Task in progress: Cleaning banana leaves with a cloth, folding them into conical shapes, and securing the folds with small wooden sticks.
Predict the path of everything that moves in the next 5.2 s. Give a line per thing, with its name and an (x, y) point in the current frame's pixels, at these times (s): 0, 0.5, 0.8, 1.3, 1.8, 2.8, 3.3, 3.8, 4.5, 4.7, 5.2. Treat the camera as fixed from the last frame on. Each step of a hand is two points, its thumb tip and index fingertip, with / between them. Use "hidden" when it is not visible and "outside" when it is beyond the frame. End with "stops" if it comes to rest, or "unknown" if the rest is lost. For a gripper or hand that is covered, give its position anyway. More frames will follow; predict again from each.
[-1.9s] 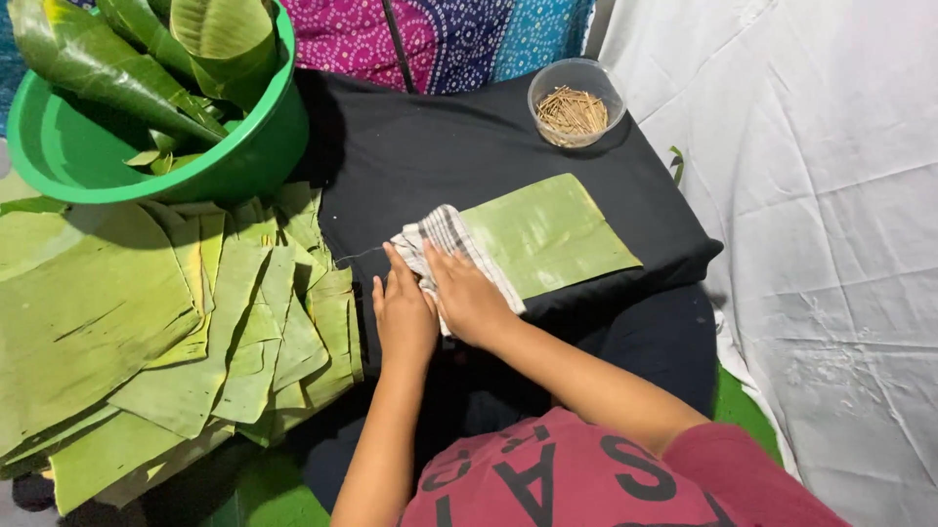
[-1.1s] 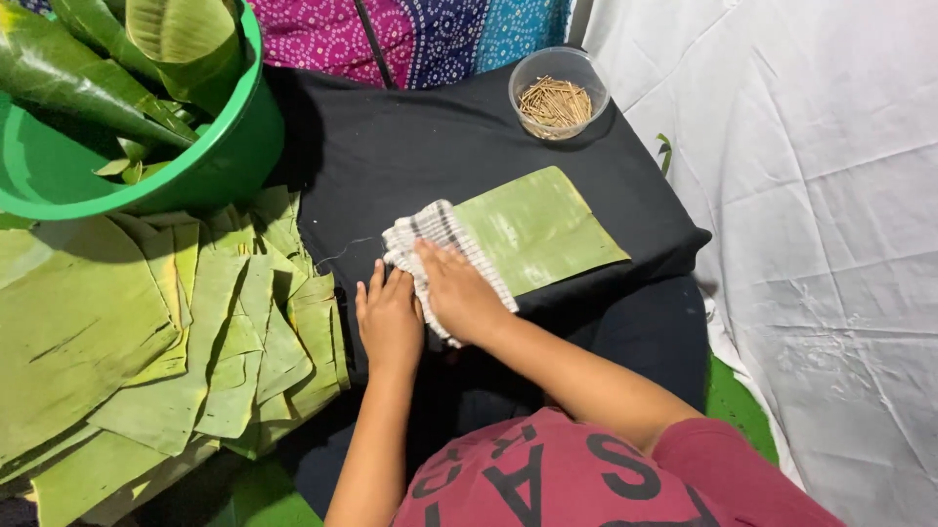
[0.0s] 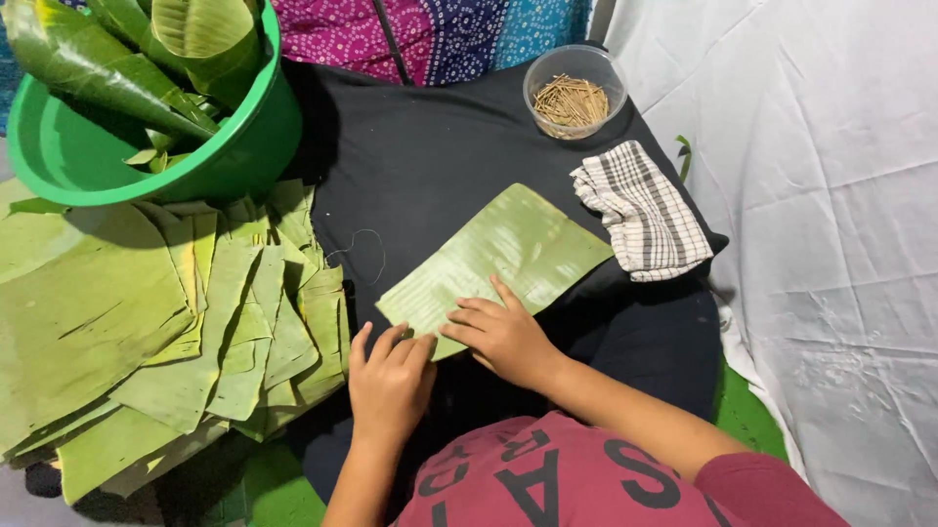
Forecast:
white checked cloth: (642, 212) (642, 212) (642, 212) (627, 219) (477, 255) (600, 215) (485, 272) (625, 213) (520, 245) (586, 205) (513, 250)
rectangular banana leaf piece: (495, 263) (455, 297) (468, 235) (480, 249) (561, 246) stops
left hand: (424, 358)/(429, 333) (430, 409)/(430, 342) (372, 323)/(367, 303) (419, 295)/(363, 250) (449, 305)/(440, 274) (446, 298)/(441, 260) (445, 299)/(429, 247) (460, 298)/(457, 260) (453, 299)/(447, 255) (451, 301)/(448, 263) (450, 300)/(447, 264)
right hand: (467, 345)/(446, 326) (467, 335)/(447, 324) (621, 214)/(633, 168) (659, 218)/(670, 213) (538, 258)/(534, 239) (586, 206)/(580, 175) (464, 275)/(444, 241) (598, 200)/(592, 175) (502, 236)/(485, 213) (569, 195)/(559, 169) (490, 240)/(482, 217)

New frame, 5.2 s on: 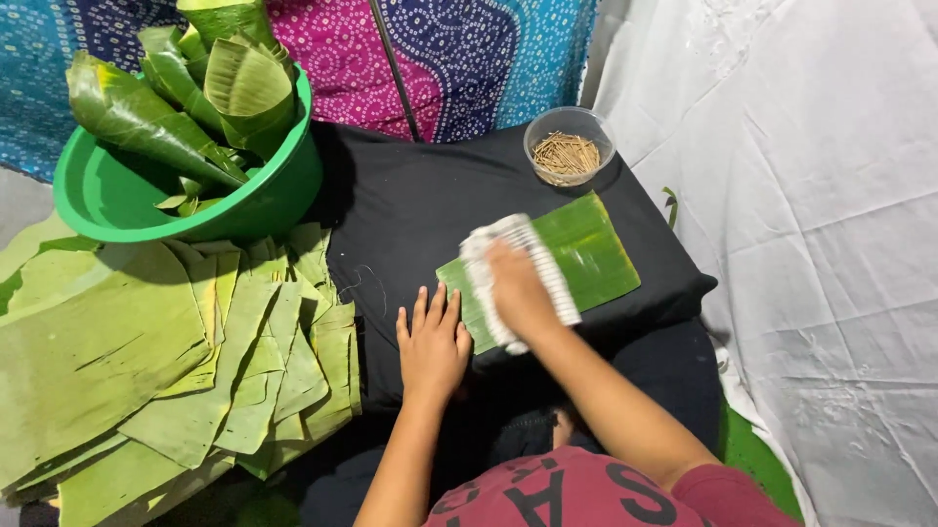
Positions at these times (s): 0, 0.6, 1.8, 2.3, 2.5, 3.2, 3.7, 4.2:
white checked cloth: (519, 278) (585, 261) (611, 260) (545, 295) (513, 313) (634, 229) (623, 249) (623, 249)
rectangular banana leaf piece: (560, 258) (560, 258) (560, 258) (560, 258) (560, 258) (547, 286) (506, 312) (409, 365)
left hand: (460, 327)/(457, 294) (462, 326)/(459, 292) (461, 325)/(455, 292) (459, 325)/(455, 292) (458, 325)/(453, 300) (471, 372)/(485, 336) (462, 383)/(417, 334) (413, 369)/(413, 317)
right hand: (497, 272)/(489, 251) (572, 252)/(555, 233) (583, 250)/(589, 224) (504, 303)/(513, 264) (478, 336)/(468, 302) (613, 249)/(596, 224) (512, 360)/(478, 343) (461, 378)/(462, 318)

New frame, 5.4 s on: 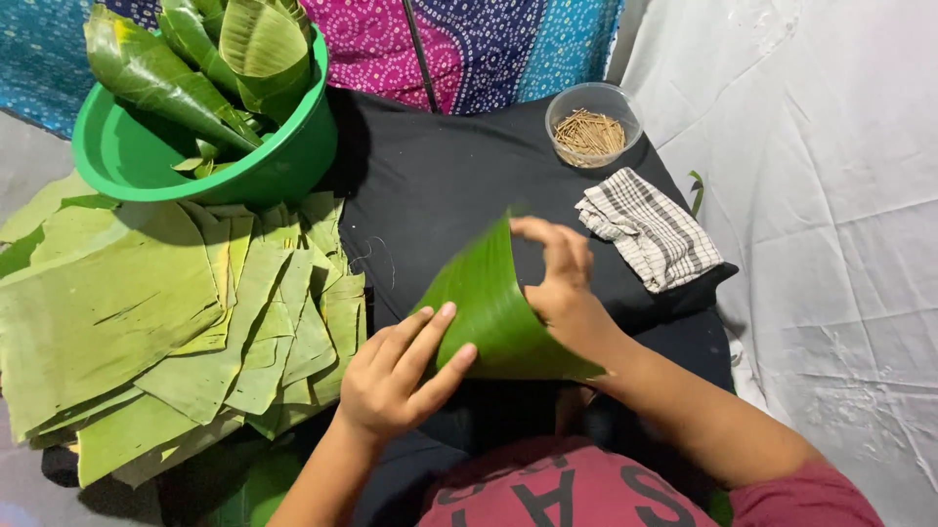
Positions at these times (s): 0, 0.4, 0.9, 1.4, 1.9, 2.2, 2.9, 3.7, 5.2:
rectangular banana leaf piece: (487, 315) (513, 338) (508, 376) (523, 341) (540, 289) (567, 282) (550, 306) (520, 274) (616, 20)
left hand: (450, 349)/(471, 340) (430, 346)/(438, 329) (464, 424)/(491, 357) (420, 347)/(431, 318) (475, 332)/(464, 300) (515, 385)/(506, 323) (520, 427)/(516, 363) (486, 341)/(497, 329) (541, 237)/(543, 226)
right hand: (504, 309)/(504, 303) (521, 330)/(523, 322) (516, 346)/(525, 343) (560, 307)/(523, 252) (523, 298)/(547, 206) (491, 350)/(480, 262) (524, 295)/(520, 283) (508, 337)/(501, 268) (559, 220)/(562, 212)

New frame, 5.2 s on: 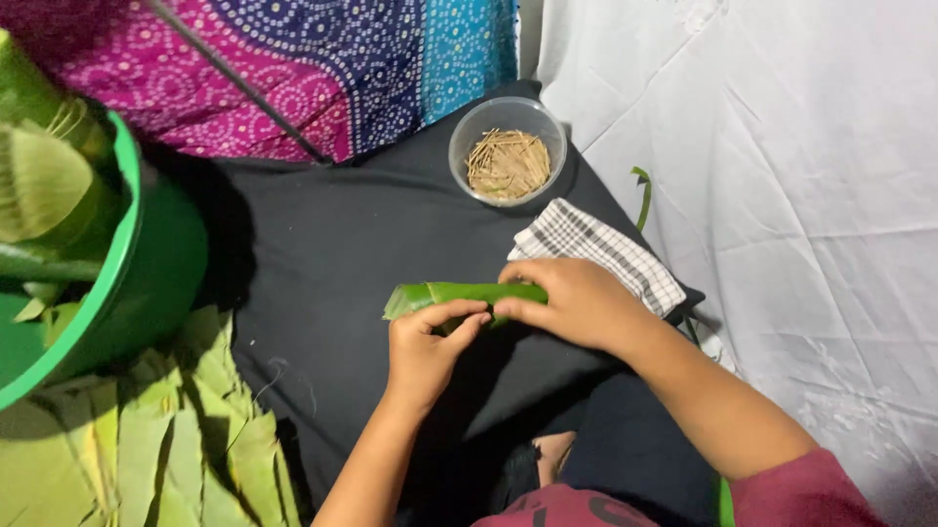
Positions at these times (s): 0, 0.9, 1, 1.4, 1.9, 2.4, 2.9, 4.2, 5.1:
rectangular banana leaf piece: (462, 297) (445, 276) (432, 291) (387, 392) (398, 425) (411, 420) (414, 420) (413, 420) (411, 455)
small wooden stick: hidden hidden hidden (439, 395) (452, 417) (462, 405) hidden hidden hidden
left hand: (486, 319)/(486, 308) (465, 290)/(460, 279) (454, 304)/(447, 292) (421, 401)/(413, 387) (419, 435)/(402, 415) (441, 441)/(423, 424) (443, 448)/(430, 429) (434, 444)/(404, 413) (454, 486)/(418, 422)
right hand: (502, 307)/(506, 285) (525, 181)/(532, 186) (522, 221)/(520, 221) (469, 390)/(454, 391) (467, 415)/(458, 413) (477, 400)/(471, 407) (470, 408)/(474, 417) (476, 398)/(476, 404) (451, 471)/(446, 434)

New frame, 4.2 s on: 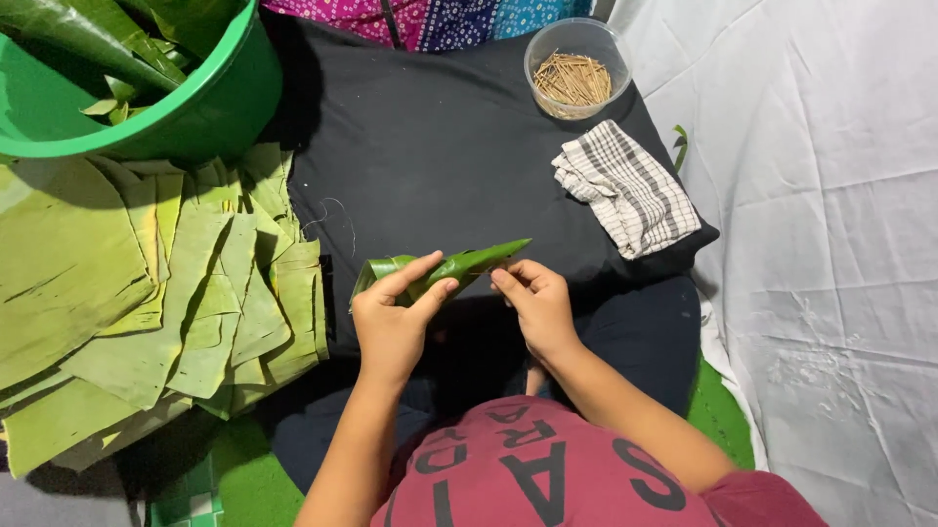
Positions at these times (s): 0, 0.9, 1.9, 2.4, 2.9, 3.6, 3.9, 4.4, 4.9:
rectangular banana leaf piece: (440, 272) (438, 291) (482, 281) (477, 278) (439, 242) (479, 362) (515, 287) (392, 198) outside
left hand: (459, 287)/(438, 254) (472, 321)/(458, 246) (450, 278)/(429, 239) (434, 282)/(423, 246) (445, 282)/(465, 262) (446, 277)/(491, 288) (447, 286)/(474, 257) (380, 266)/(360, 224) outside
right hand: (495, 272)/(492, 281) (467, 316)/(466, 292) (470, 285)/(484, 250) (473, 289)/(492, 245) (438, 322)/(435, 293) (460, 352)/(450, 334) (471, 343)/(482, 329) (414, 273)/(418, 208) outside

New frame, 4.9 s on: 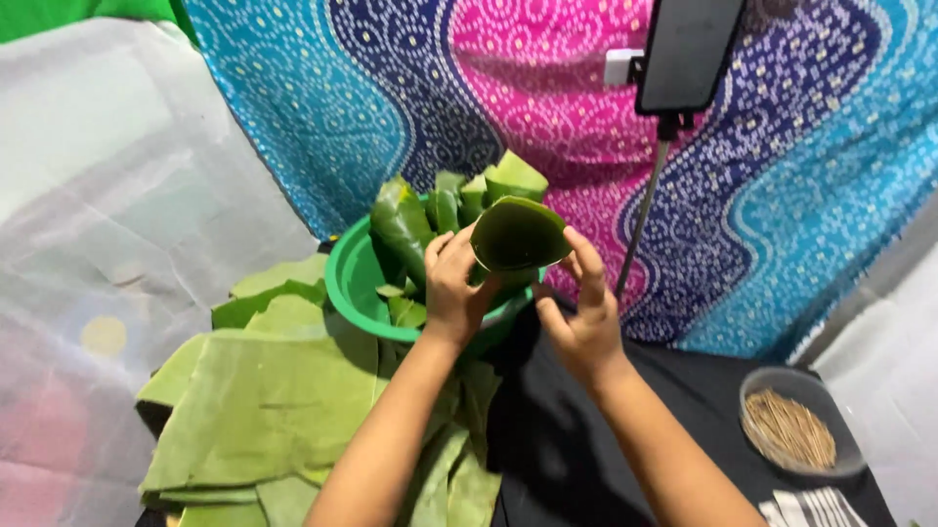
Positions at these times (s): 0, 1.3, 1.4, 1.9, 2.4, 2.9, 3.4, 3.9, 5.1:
yellow-green banana leaf piece: hidden hidden hidden (407, 364) (407, 364) (411, 359) (431, 365) (454, 390) (464, 362)
large pale banana leaf with slits: (264, 407) (264, 407) (264, 407) (264, 407) (264, 407) (264, 407) (280, 388) (269, 394) (273, 403)
left hand: (511, 259)/(497, 237) (438, 366)/(443, 340) (404, 394)/(405, 369) (405, 446)/(391, 392) (386, 420)/(377, 403) (386, 415)/(374, 408) (407, 422)/(386, 410) (406, 428)/(380, 414) (395, 426)/(414, 392)
right hand: (540, 295)/(570, 233) (489, 402)/(497, 362) (480, 420)/(485, 385) (430, 408)/(426, 409) (429, 407)/(428, 409) (403, 384)/(412, 394) (427, 392)/(431, 396) (493, 373)/(490, 372) (475, 372)/(517, 317)

